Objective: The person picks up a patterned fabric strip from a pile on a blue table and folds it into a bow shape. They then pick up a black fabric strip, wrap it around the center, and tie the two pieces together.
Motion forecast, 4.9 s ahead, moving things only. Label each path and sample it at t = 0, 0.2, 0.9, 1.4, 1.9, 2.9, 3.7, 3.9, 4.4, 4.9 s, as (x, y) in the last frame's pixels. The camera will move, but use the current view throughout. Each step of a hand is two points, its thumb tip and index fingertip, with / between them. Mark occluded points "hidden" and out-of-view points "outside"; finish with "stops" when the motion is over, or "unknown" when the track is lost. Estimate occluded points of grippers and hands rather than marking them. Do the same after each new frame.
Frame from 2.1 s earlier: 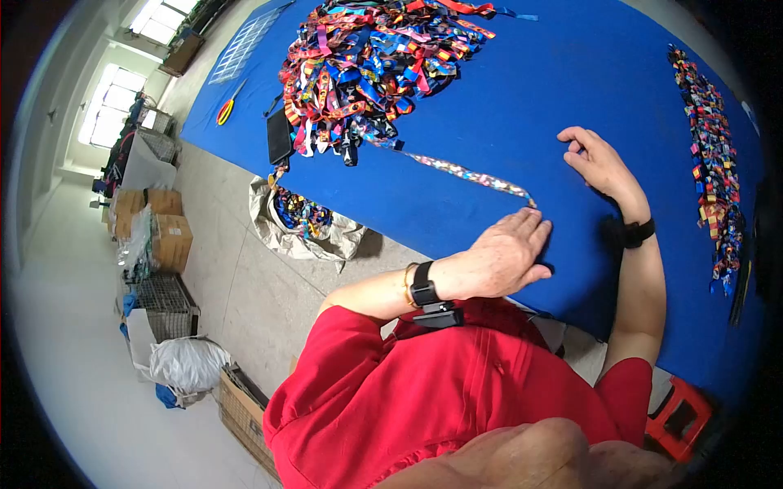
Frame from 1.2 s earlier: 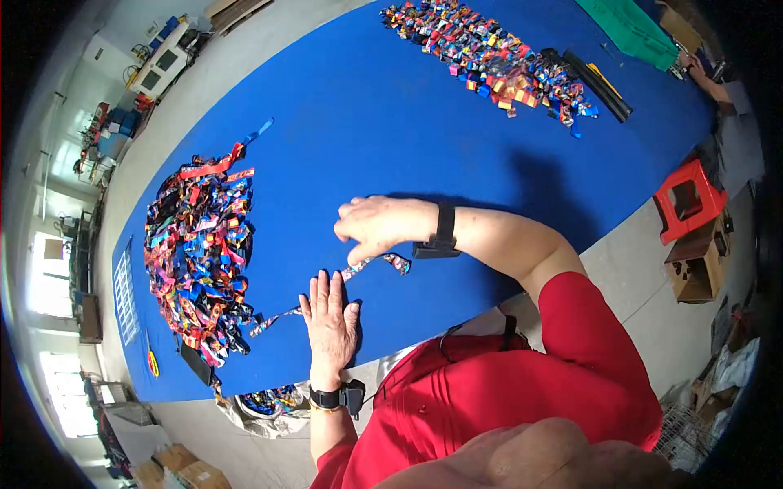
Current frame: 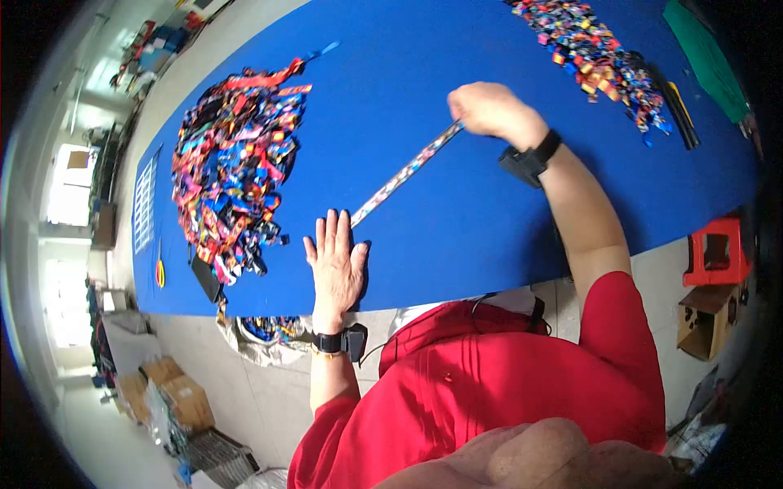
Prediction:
multicolored patterned fabric strip: (401, 177) (412, 167) (413, 165) (397, 180) (406, 174) (411, 165) (419, 160) (419, 160) (317, 175) (300, 174)
black patterned fabric strip: hidden hidden hidden hidden hidden (296, 246) (444, 215) (444, 215) (444, 215) (422, 217)
left hand: (365, 244)/(342, 214) (361, 245)/(336, 215) (362, 245)/(336, 215) (317, 252)/(286, 239) (284, 265)/(255, 263) (372, 260)/(347, 241) (370, 204)/(364, 193) (384, 195)/(373, 186) (305, 191)/(299, 195) (416, 223)/(412, 201)
right hand: (466, 116)/(463, 116) (484, 99)/(484, 98) (490, 101)/(494, 92) (488, 88)/(497, 83) (483, 89)/(496, 83) (483, 96)/(491, 86) (481, 96)/(488, 87) (482, 95)/(491, 86) (483, 93)/(489, 89) (480, 91)/(493, 84)

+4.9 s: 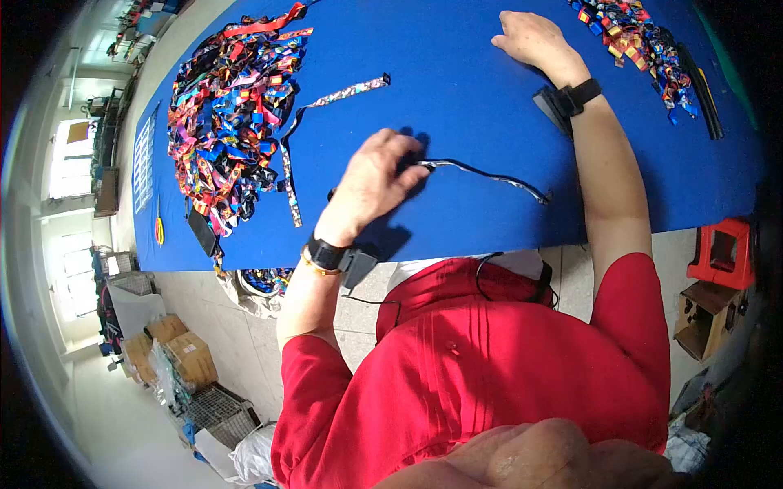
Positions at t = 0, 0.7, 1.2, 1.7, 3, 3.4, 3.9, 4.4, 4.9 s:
black patterned fabric strip: (428, 164) (445, 54) (441, 33) (465, 9) (418, 55) (416, 47) (415, 30) (412, 59) (407, 61)
left hand: (421, 170)/(418, 146) (430, 60)/(424, 56) (406, 69)/(408, 69) (388, 67)/(390, 68) (405, 74)/(413, 60) (393, 71)/(402, 59) (383, 65)/(394, 58) (400, 73)/(403, 62) (401, 72)/(401, 67)
right hand: (498, 37)/(512, 31) (439, 66)/(430, 49) (454, 17)/(457, 19) outside (428, 44)/(430, 46) (434, 30)/(435, 31) (424, 11)/(420, 10) (417, 36)/(416, 35) (415, 46)/(417, 45)

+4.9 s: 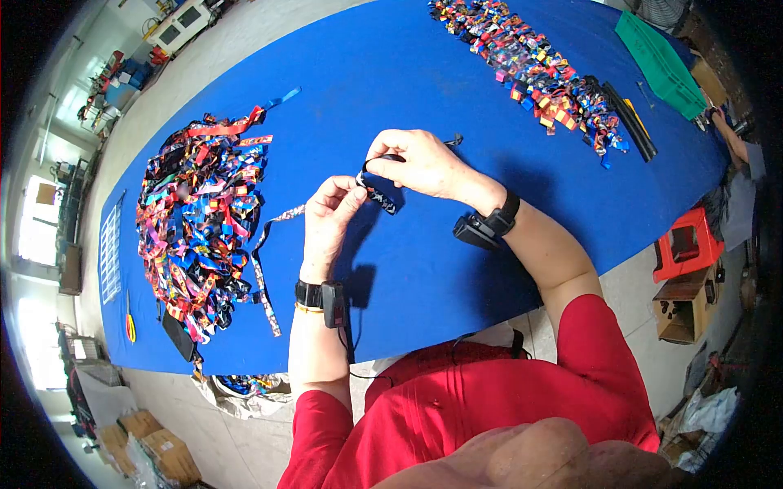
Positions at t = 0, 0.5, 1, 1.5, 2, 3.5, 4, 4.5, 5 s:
black patterned fabric strip: (366, 180) (364, 185) (366, 193) (377, 206) (369, 192) (361, 189) (365, 196) (370, 199) (325, 192)
left hand: (362, 191)/(361, 186) (360, 190)/(358, 180) (362, 191)/(359, 185) (370, 195)/(366, 193) (362, 190)/(361, 182) (349, 183)/(351, 179) (356, 189)/(355, 182) (358, 189)/(358, 185) (295, 182)/(300, 186)
right hand: (373, 167)/(374, 164) (371, 175)/(373, 172) (370, 185)/(376, 181) (366, 184)/(386, 186) (370, 177)/(379, 180) (362, 175)/(367, 177) (364, 179)/(373, 181) (366, 177)/(375, 179) (377, 178)/(371, 173)

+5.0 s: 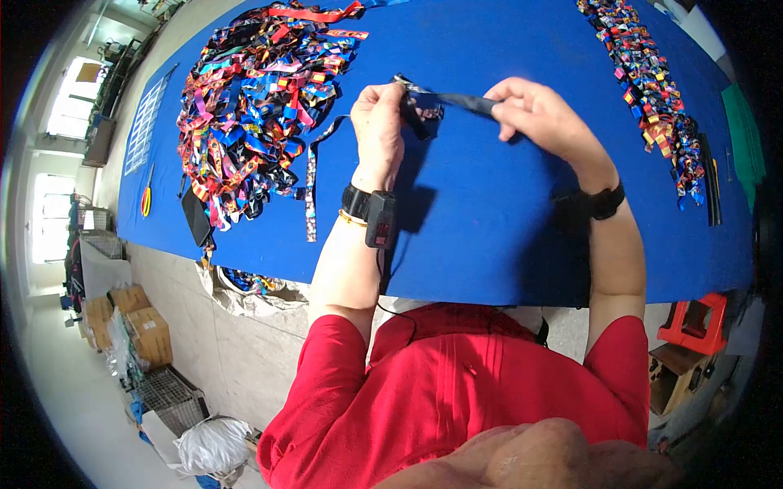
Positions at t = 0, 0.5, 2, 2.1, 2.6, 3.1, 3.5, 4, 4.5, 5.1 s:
black patterned fabric strip: (428, 103) (422, 86) (448, 108) (461, 110) (494, 125) (489, 110) (467, 108) (459, 104) (486, 130) (455, 115)
left hand: (396, 81)/(399, 88) (379, 83)/(386, 92) (397, 76)/(403, 84) (432, 84)/(438, 90) (490, 122)/(484, 125) (481, 110)/(480, 113) (452, 92)/(458, 99) (442, 88)/(449, 99) (482, 112)/(478, 125) (439, 86)/(446, 101)
right hand: (494, 110)/(486, 103) (555, 64)/(546, 63) (560, 58)/(559, 60) (546, 64)/(545, 64) (501, 112)/(499, 111) (502, 89)/(490, 88) (481, 106)/(468, 121) (476, 115)/(475, 121) (483, 104)/(482, 110) (471, 124)/(462, 128)

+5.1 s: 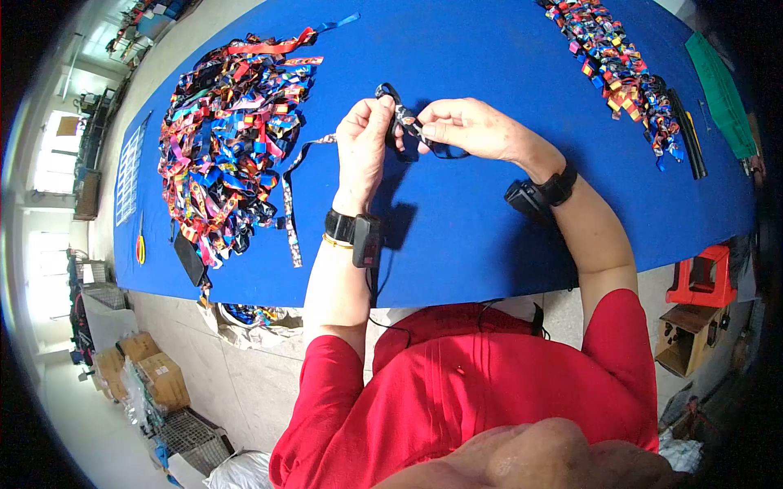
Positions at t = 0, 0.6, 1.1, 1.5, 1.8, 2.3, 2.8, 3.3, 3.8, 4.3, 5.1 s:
black patterned fabric strip: (407, 123) (431, 138) (414, 126) (401, 119) (398, 108) (401, 113) (403, 125) (426, 130) (426, 138) (422, 134) (432, 132)
left hand: (386, 99)/(396, 112) (428, 114)/(427, 125) (404, 105)/(409, 113) (369, 96)/(379, 103) (354, 96)/(361, 107) (365, 98)/(368, 107) (375, 102)/(379, 108) (416, 123)/(414, 130) (418, 124)/(417, 129) (409, 116)/(412, 123) (419, 123)/(418, 127)
right hand: (424, 130)/(418, 134) (431, 106)/(432, 112) (424, 126)/(418, 125) (433, 149)/(431, 145) (452, 117)/(437, 103) (454, 104)/(433, 93) (457, 93)/(440, 83) (446, 117)/(435, 112) (438, 115)/(433, 109) (437, 120)/(428, 112) (441, 103)/(434, 100)

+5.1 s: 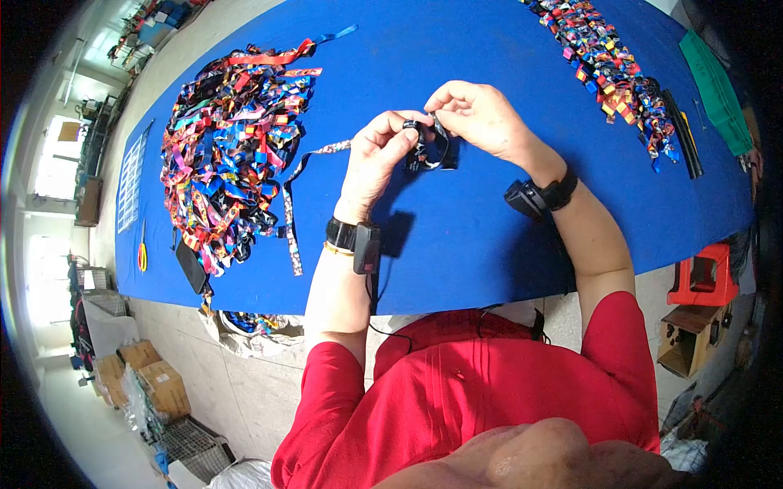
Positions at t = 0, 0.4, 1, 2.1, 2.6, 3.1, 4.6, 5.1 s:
black patterned fabric strip: (428, 142) (413, 132) (408, 124) (414, 130) (418, 137) (410, 130) (435, 148) (435, 154)
left hand: (416, 133)/(415, 137) (395, 116)/(401, 121) (382, 110)/(390, 116) (379, 111)/(387, 117) (396, 118)/(402, 120) (384, 111)/(391, 115) (427, 132)/(430, 131) (434, 139)/(438, 135)
right hand: (437, 113)/(431, 111) (435, 113)/(432, 105) (446, 79)/(446, 80) (441, 91)/(434, 98) (435, 99)/(427, 103) (438, 95)/(432, 93) (469, 133)/(461, 122) (468, 132)/(464, 119)

